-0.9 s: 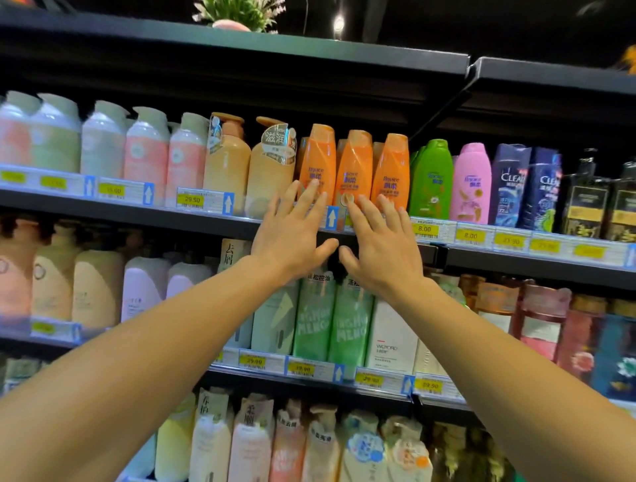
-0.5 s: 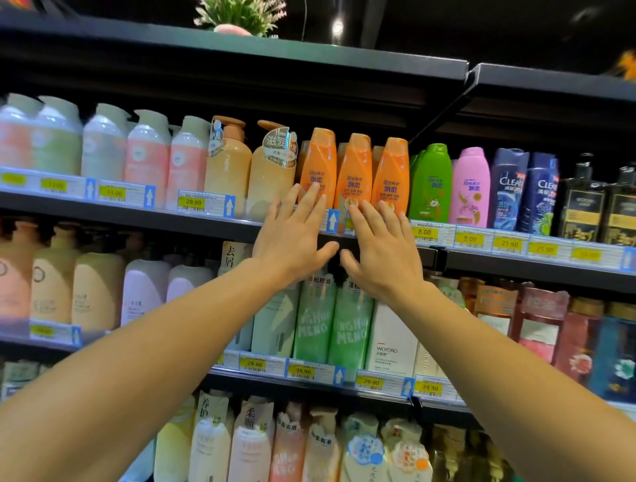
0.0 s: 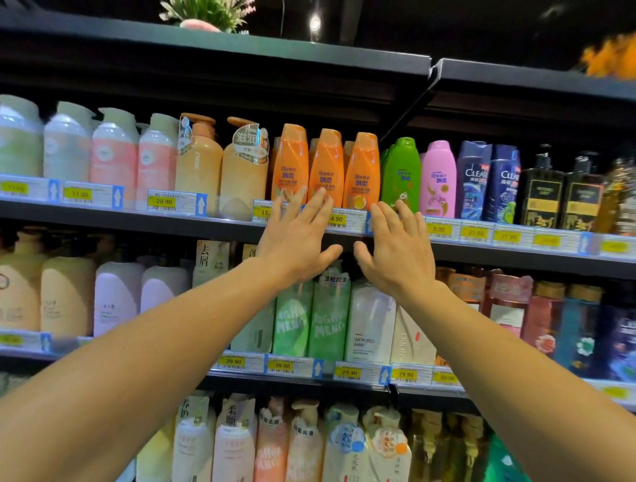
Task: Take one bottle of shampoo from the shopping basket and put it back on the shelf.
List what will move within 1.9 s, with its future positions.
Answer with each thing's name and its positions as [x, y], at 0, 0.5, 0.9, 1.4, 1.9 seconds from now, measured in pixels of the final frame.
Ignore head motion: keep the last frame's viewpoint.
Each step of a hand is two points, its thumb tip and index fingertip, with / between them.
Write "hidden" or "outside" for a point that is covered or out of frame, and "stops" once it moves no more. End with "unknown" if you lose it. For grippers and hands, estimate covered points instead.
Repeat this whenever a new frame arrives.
left hand: [341, 242]/[329, 191] [348, 240]/[339, 192] [395, 244]/[390, 196] [402, 236]/[396, 195] [414, 231]/[413, 195]
right hand: [358, 239]/[377, 201] [370, 240]/[383, 200] [399, 242]/[414, 207] [432, 247]/[451, 211] [426, 245]/[436, 208]

